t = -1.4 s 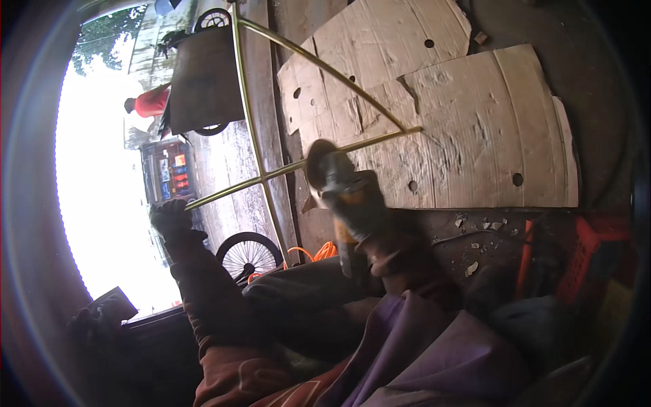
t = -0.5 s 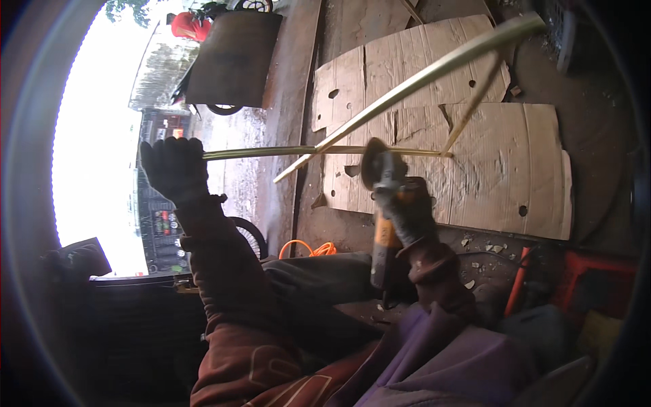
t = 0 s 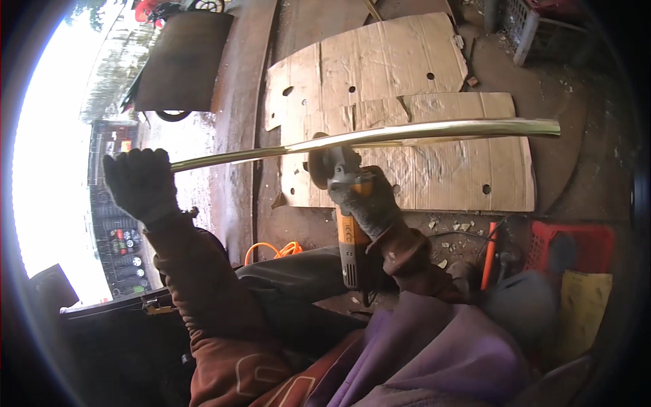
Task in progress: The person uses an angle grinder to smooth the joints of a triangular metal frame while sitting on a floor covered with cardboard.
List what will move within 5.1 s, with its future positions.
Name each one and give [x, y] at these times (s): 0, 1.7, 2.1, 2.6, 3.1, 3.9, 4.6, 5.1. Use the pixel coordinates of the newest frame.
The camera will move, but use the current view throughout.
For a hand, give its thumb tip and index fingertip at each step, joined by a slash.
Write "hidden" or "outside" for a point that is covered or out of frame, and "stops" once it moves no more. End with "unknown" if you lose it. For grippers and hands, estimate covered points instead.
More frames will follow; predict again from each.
triangular gold metal tube frame: [295, 149] [299, 156] [289, 162] [296, 158] [291, 152] [294, 129] [345, 93] [353, 92]
orange and gray angle grinder: [349, 219] [374, 218] [379, 208] [397, 196] [399, 208] [416, 196] [419, 213] [436, 206]
left hand: [111, 157]/[128, 178] [108, 174]/[127, 196] [105, 184]/[122, 202] [102, 180]/[125, 199] [117, 154]/[133, 174] [127, 110]/[143, 123] [373, 80]/[386, 75] [380, 83]/[389, 79]
right hand: [334, 189]/[350, 174] [399, 180]/[374, 187] [407, 171]/[386, 175] [423, 161]/[397, 165] [400, 170]/[393, 175] [408, 160]/[409, 162] [400, 193]/[416, 184] [415, 183]/[432, 174]

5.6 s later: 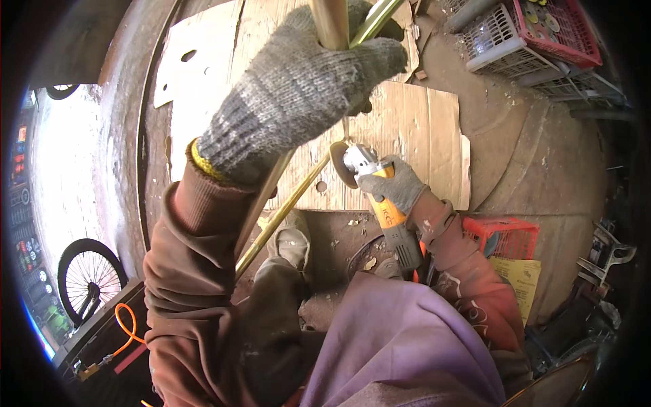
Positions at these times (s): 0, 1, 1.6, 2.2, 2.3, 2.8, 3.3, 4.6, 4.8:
triangular gold metal tube frame: [341, 46] [226, 58] [238, 101] [216, 129] [214, 137] [217, 140] [217, 144] [199, 190] [199, 191]
orange and gray angle grinder: [384, 206] [371, 208] [374, 202] [332, 222] [326, 233] [341, 226] [344, 211] [364, 249] [338, 248]
left hand: [411, 52]/[393, 37] [303, 43]/[310, 36] [201, 55]/[223, 48] [190, 107]/[203, 97] [186, 116]/[199, 107] [189, 120]/[201, 113] [188, 124]/[198, 118] [167, 184]/[177, 175] [167, 184]/[175, 174]
right hand: [361, 182]/[369, 176] [342, 195]/[351, 177] [347, 189]/[357, 174] [314, 231]/[314, 202] [310, 242]/[313, 207] [322, 213]/[323, 205] [323, 213]/[330, 193] [356, 235]/[356, 211] [323, 257]/[328, 226]

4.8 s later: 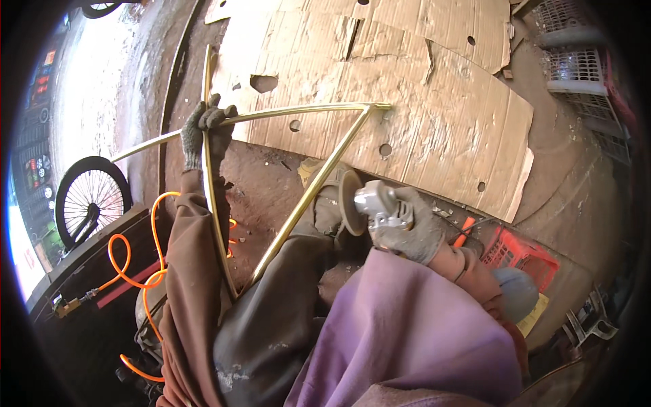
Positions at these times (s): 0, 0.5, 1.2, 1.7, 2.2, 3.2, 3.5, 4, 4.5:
triangular gold metal tube frame: [239, 119] [241, 119] [239, 96] [271, 62] [360, 98] [331, 159] [316, 61] [249, 59] [235, 38]
orange and gray angle grinder: [392, 224] [375, 223] [401, 207] [408, 206] [419, 220] [438, 232] [431, 198] [416, 198] [468, 240]
left hand: [203, 104]/[215, 95] [206, 104]/[219, 97] [200, 72]/[218, 64] outside outside outside outside [208, 12]/[239, 5] outside
right hand: [373, 230]/[387, 195] [360, 204]/[370, 183] [383, 184]/[389, 169] [385, 182]/[393, 168] [388, 187]/[390, 179] [372, 223]/[371, 200] [396, 171]/[404, 152] [383, 178]/[397, 150] [482, 196]/[471, 185]

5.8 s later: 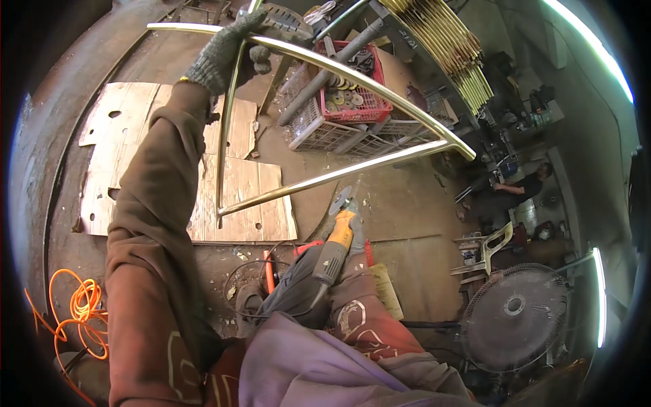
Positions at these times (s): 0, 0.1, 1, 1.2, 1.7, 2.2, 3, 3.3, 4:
triangular gold metal tube frame: [275, 44] [276, 40] [264, 30] [272, 41] [168, 133] [125, 74] [147, 45] [139, 127] [174, 171]
orange and gray angle grinder: [340, 238] [336, 235] [330, 235] [334, 234] [324, 234] [327, 230] [326, 231] [322, 241] [211, 265]
left hand: [263, 10]/[272, 29] [260, 8]/[268, 26] outside/[252, 6] [257, 10]/[251, 21] [176, 13]/[182, 14] [179, 16]/[184, 22] [142, 19]/[150, 28] [132, 70]/[145, 85] [158, 145]/[161, 144]
right hand: [370, 237]/[352, 239] [369, 235]/[350, 238] [351, 218]/[334, 222] [350, 219]/[333, 222] [348, 211]/[331, 213] [355, 211]/[336, 207] [351, 213]/[334, 207] [347, 213]/[330, 213] [198, 276]/[201, 252]

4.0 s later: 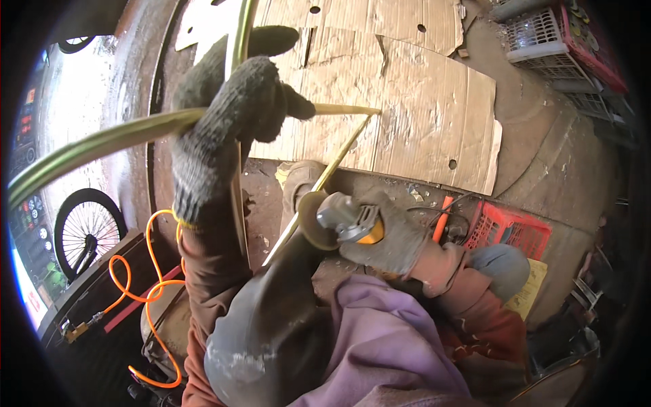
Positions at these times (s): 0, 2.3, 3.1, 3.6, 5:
triangular gold metal tube frame: [317, 109] [254, 112] [283, 111] [238, 119] [239, 119]
orange and gray angle grinder: [371, 234] [393, 205] [413, 171] [401, 191] [404, 184]
left hand: [256, 60]/[277, 43] [213, 89]/[221, 95] [230, 98]/[233, 87] [199, 104]/[202, 85] [190, 100]/[198, 82]
right hand: [348, 249]/[360, 206] [365, 199]/[372, 164] [382, 155]/[390, 131] [373, 181]/[384, 154] [378, 175]/[386, 146]

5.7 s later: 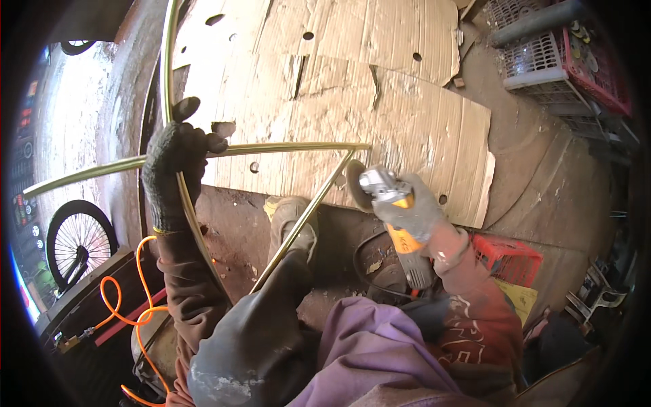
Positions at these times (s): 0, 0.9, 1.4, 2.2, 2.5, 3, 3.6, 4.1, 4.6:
triangular gold metal tube frame: [232, 150] [295, 47] [278, 147] [278, 147] [278, 147] [319, 97] [339, 136] [403, 187] [386, 114]
orange and gray angle grinder: [401, 226] [488, 283] [487, 388] outside outside outside outside outside outside
left hand: [172, 127]/[192, 104] [276, 34]/[300, 44] unknown
right hand: [379, 207]/[390, 185] [522, 270]/[485, 245] [536, 391]/[516, 350] unknown

